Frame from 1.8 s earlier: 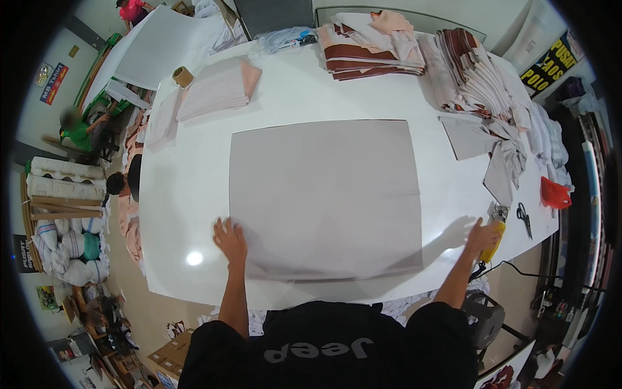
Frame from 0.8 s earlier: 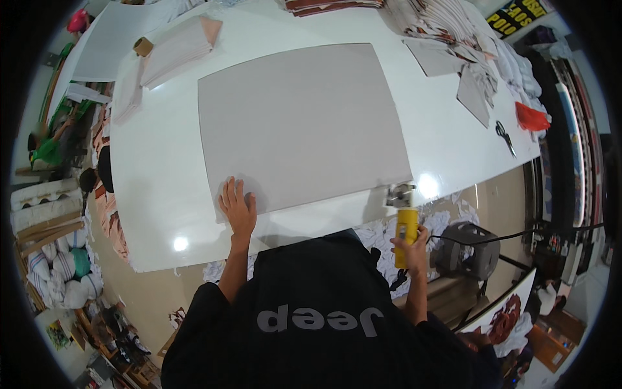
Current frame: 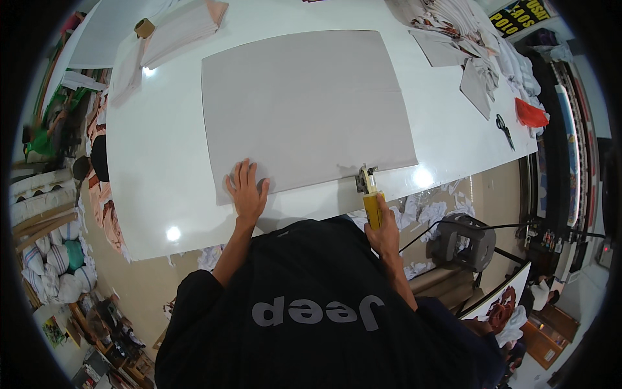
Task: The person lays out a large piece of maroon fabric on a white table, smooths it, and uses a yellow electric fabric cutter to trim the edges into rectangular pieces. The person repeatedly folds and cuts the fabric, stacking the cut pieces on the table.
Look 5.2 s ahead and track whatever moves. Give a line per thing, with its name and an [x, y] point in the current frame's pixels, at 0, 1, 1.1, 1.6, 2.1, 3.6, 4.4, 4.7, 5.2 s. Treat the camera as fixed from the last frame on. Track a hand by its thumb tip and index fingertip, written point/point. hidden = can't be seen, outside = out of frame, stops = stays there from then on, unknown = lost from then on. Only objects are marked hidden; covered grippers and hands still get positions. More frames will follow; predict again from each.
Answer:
yellow electric fabric cutter: [372, 202] [354, 129] [350, 117] [332, 53] [326, 29] [280, 207] [246, 112] [233, 76] [263, 32]
maroon fabric with grey backing: [307, 111] hidden hidden [292, 108] [288, 110] [279, 113] [269, 111] [269, 110] [260, 116]
right hand: [369, 225]/[380, 194] [362, 160]/[370, 123] [359, 146]/[368, 112] [342, 82]/[350, 54] [337, 51]/[349, 26] [305, 224]/[314, 191] [290, 132]/[295, 95] [278, 93]/[284, 62] [291, 49]/[305, 24]

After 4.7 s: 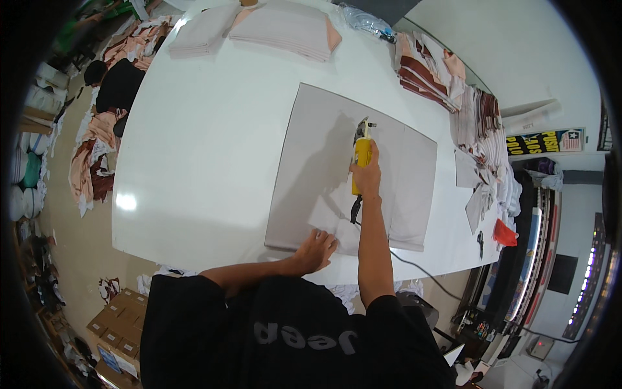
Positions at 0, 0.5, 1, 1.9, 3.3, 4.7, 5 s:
yellow electric fabric cutter: [363, 151] [384, 118] [397, 180] [435, 216] [401, 252] [395, 244] [396, 237]
maroon fabric with grey backing: [333, 170] [323, 171] [303, 164] [288, 151] [330, 148] [327, 171] [325, 172]
maroon fabric strip with grey backing: hidden hidden [382, 184] [449, 215] stops
narrow grey fabric offcut: [416, 190] [416, 190] [425, 190] [459, 229] stops
left hand: [328, 262]/[335, 241] [330, 261]/[336, 244] [381, 259]/[388, 239] [336, 102]/[327, 95] [226, 139]/[207, 130] [259, 205]/[248, 186] [258, 206]/[248, 188]
right hand: [354, 164]/[372, 140] [376, 126]/[397, 110] [392, 188]/[405, 171] [435, 224]/[439, 210] [393, 266]/[412, 247] [390, 261]/[403, 237] [389, 254]/[403, 231]

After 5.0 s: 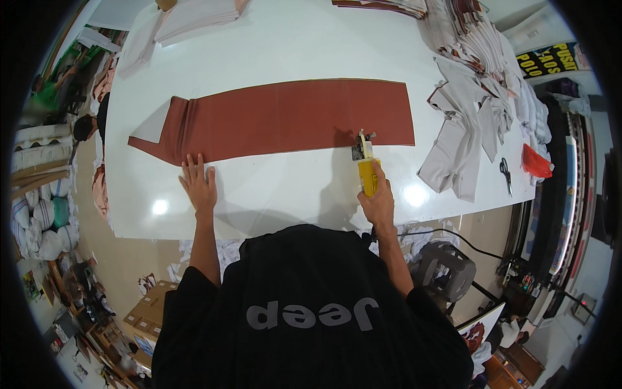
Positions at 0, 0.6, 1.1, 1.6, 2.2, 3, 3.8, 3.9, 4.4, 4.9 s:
yellow electric fabric cutter: [367, 170] [364, 132] [361, 85] [310, 208] [298, 173] [299, 82] [373, 198] [361, 203] [348, 201] [351, 186]
maroon fabric with grey backing: [280, 119] [277, 121] [273, 121] [254, 122] [249, 123] [215, 124] [303, 126] [302, 127] stops
left hand: [211, 168]/[199, 155] [212, 169]/[200, 155] [214, 170]/[202, 156] [228, 175]/[222, 157] [228, 175]/[224, 158] [254, 151]/[249, 127] [296, 137]/[296, 126] [256, 147]/[255, 135] [229, 136]/[220, 118] [233, 153]/[220, 136]
right hand: [363, 194]/[375, 162] [363, 154]/[374, 121] [359, 103]/[370, 73] [308, 232]/[318, 200] [295, 196]/[306, 164] [293, 98]/[308, 68] [360, 220]/[386, 190] [348, 227]/[372, 197] [342, 224]/[357, 195] [345, 210]/[359, 180]

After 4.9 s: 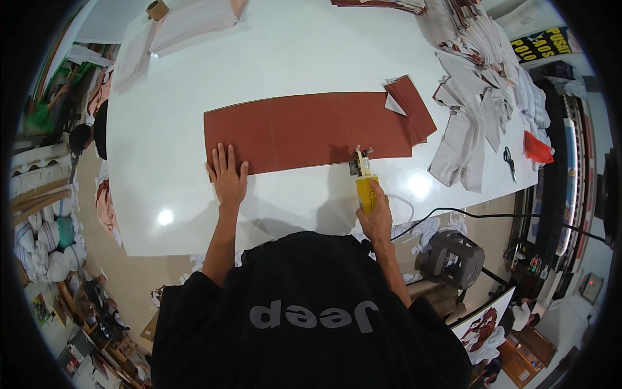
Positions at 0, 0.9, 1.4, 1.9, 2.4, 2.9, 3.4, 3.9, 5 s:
yellow electric fabric cutter: [366, 187] [354, 91] [315, 223] [298, 212] [292, 194] [263, 131] [382, 139] [465, 201] [503, 178]
maroon fabric with grey backing: [307, 129] [285, 132] [274, 151] [270, 152] [266, 154] [248, 162] [262, 153] [401, 113] [190, 91]
left hand: [245, 162]/[229, 146] [250, 162]/[234, 145] [253, 200]/[242, 180] unknown
right hand: [362, 211]/[373, 181] [355, 109]/[364, 80] [328, 247]/[336, 215] [316, 234]/[320, 205] [313, 219]/[318, 188] [282, 151]/[283, 117] [374, 145]/[392, 132] [452, 207]/[463, 205] [425, 171]/[435, 163]

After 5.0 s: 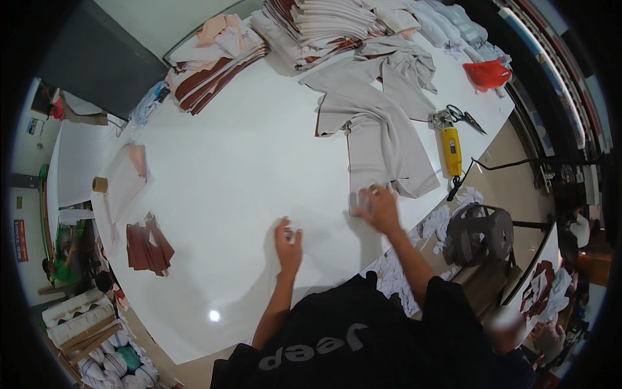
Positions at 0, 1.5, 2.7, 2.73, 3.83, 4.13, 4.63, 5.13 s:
yellow electric fabric cutter: [451, 148] [451, 148] [451, 148] [451, 148] [454, 144] [453, 138] [436, 194] [370, 260]
maroon fabric strip with grey backing: [369, 156] [293, 205] [258, 248] [259, 248] [277, 235] [277, 235] [267, 236] [270, 235]
left hand: [300, 231]/[287, 218] [238, 253]/[232, 252] [188, 321]/[186, 324] [187, 322]/[182, 325] [196, 307]/[181, 309] [217, 305]/[200, 305] [248, 266]/[228, 257] [253, 263]/[234, 254]
right hand: [359, 206]/[366, 192] [307, 241]/[304, 232] [389, 167]/[395, 164] [389, 169]/[396, 164] [434, 153]/[453, 144] [449, 149]/[464, 148] [431, 208]/[432, 197] [384, 277]/[380, 249]

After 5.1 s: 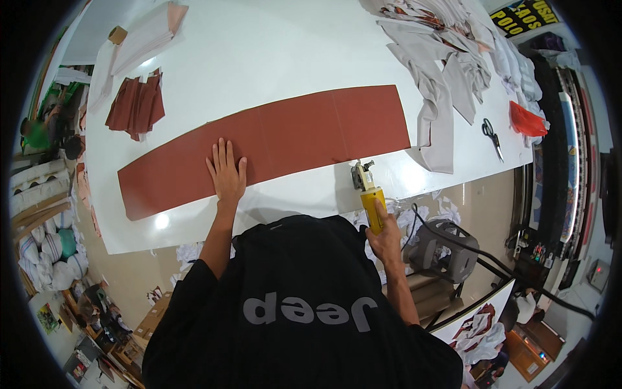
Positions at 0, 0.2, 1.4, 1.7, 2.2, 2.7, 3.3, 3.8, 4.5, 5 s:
yellow electric fabric cutter: [371, 202] [369, 195] [349, 147] [333, 118] [319, 138] [281, 223] [261, 203] [217, 150] [289, 113] [288, 207]
maroon fabric strip with grey backing: [269, 142] [267, 141] [262, 147] [261, 149] [254, 147] [247, 149] [245, 151] [228, 161] [249, 144] [256, 133]
right hand: [371, 229]/[381, 199] [370, 224]/[374, 194] [363, 187]/[369, 150] [356, 157]/[360, 119] [348, 169]/[359, 131] [309, 249]/[312, 218] [298, 227]/[302, 197] [284, 174]/[287, 138] [330, 161]/[356, 121] [312, 237]/[321, 205]

